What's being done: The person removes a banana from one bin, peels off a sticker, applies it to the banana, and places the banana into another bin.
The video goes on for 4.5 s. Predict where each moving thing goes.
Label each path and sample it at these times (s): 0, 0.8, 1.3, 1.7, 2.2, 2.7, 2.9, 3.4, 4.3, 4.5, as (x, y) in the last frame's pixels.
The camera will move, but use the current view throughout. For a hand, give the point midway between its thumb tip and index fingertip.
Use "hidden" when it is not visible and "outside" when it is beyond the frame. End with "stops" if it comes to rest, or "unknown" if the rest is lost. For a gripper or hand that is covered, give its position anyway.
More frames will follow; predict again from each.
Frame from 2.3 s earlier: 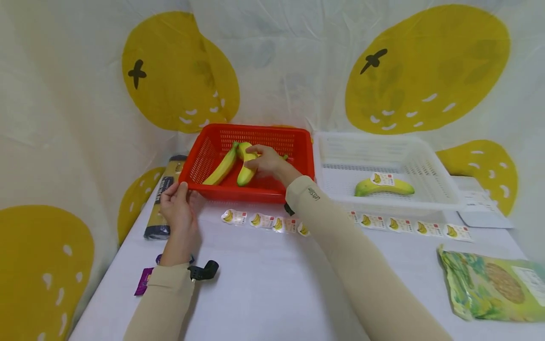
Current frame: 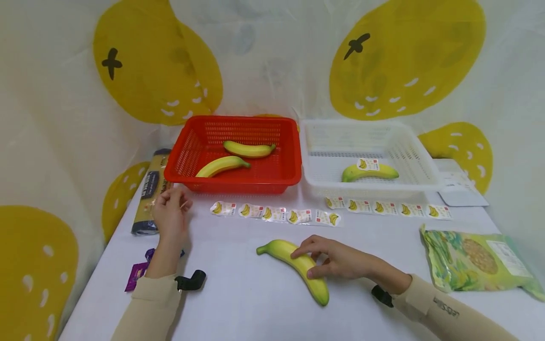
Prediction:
white banana sticker: (223, 208) (223, 208) (224, 208) (222, 207) (229, 205) (243, 204) (241, 206) (241, 205) (242, 215) (242, 216)
left hand: (181, 187) (209, 205) (210, 205) (208, 203) (210, 199) (224, 195) (225, 195) (226, 194) (240, 200) (239, 203)
right hand: (305, 268) (309, 268) (309, 266) (309, 263) (305, 244) (253, 198) (244, 198) (247, 202) (248, 211) (247, 210)

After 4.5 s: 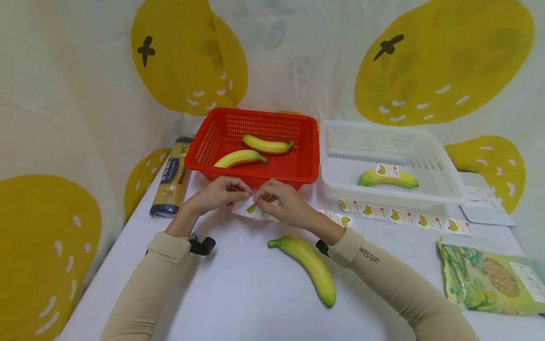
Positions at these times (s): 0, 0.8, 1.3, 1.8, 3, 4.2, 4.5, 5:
white banana sticker: (256, 209) (258, 206) (269, 197) (304, 205) (324, 226) (316, 230) (315, 237) (314, 250)
left hand: (254, 196) (252, 198) (249, 194) (238, 194) (276, 204) (311, 226) (309, 233) (307, 248)
right hand: (261, 205) (263, 202) (277, 195) (313, 203) (331, 219) (328, 243) (329, 251) (331, 266)

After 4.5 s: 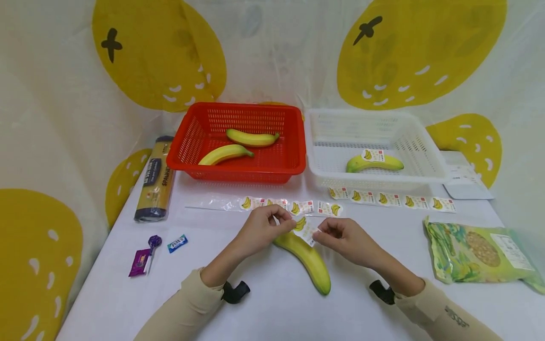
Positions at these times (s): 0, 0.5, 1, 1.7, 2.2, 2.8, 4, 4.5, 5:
yellow banana with green tips: (307, 252) (307, 255) (306, 255) (304, 257) (305, 256) (305, 255) (307, 247) (307, 242) (305, 237)
white banana sticker: (306, 229) (306, 242) (305, 242) (306, 244) (306, 245) (306, 245) (306, 236) (306, 233) (303, 229)
left hand: (299, 226) (299, 240) (299, 240) (299, 242) (297, 237) (296, 238) (293, 236) (292, 235) (290, 233)
right hand: (321, 242) (323, 256) (322, 256) (321, 259) (318, 259) (315, 259) (370, 199) (466, 161) (456, 171)

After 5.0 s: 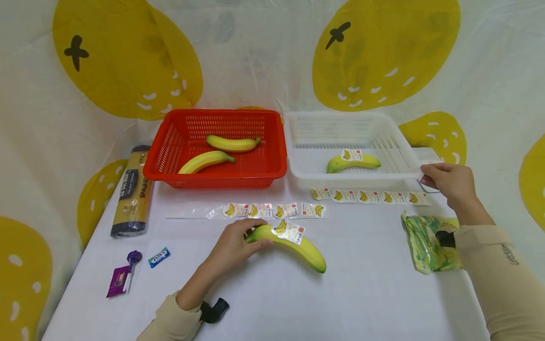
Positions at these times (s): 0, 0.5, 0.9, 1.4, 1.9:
yellow banana with green tips: (290, 240) (294, 232) (330, 182) (362, 151) (362, 165)
white banana sticker: (288, 232) (290, 223) (327, 168) (358, 140) (365, 154)
left hand: (275, 236) (279, 227) (311, 178) (348, 148) (354, 158)

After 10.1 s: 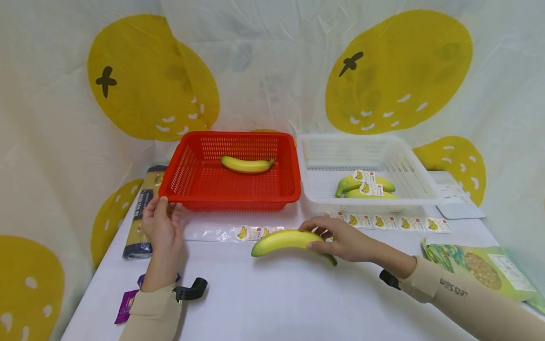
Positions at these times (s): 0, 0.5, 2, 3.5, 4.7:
yellow banana with green stem: (293, 239) (298, 264) stops
strip of banana stickers: (260, 233) (260, 233) (261, 232) (285, 228) (286, 235)
left hand: (164, 195) (164, 195) (236, 232) (258, 229) (268, 218)
right hand: (308, 242) (312, 267) (312, 266) (298, 218) (276, 230)

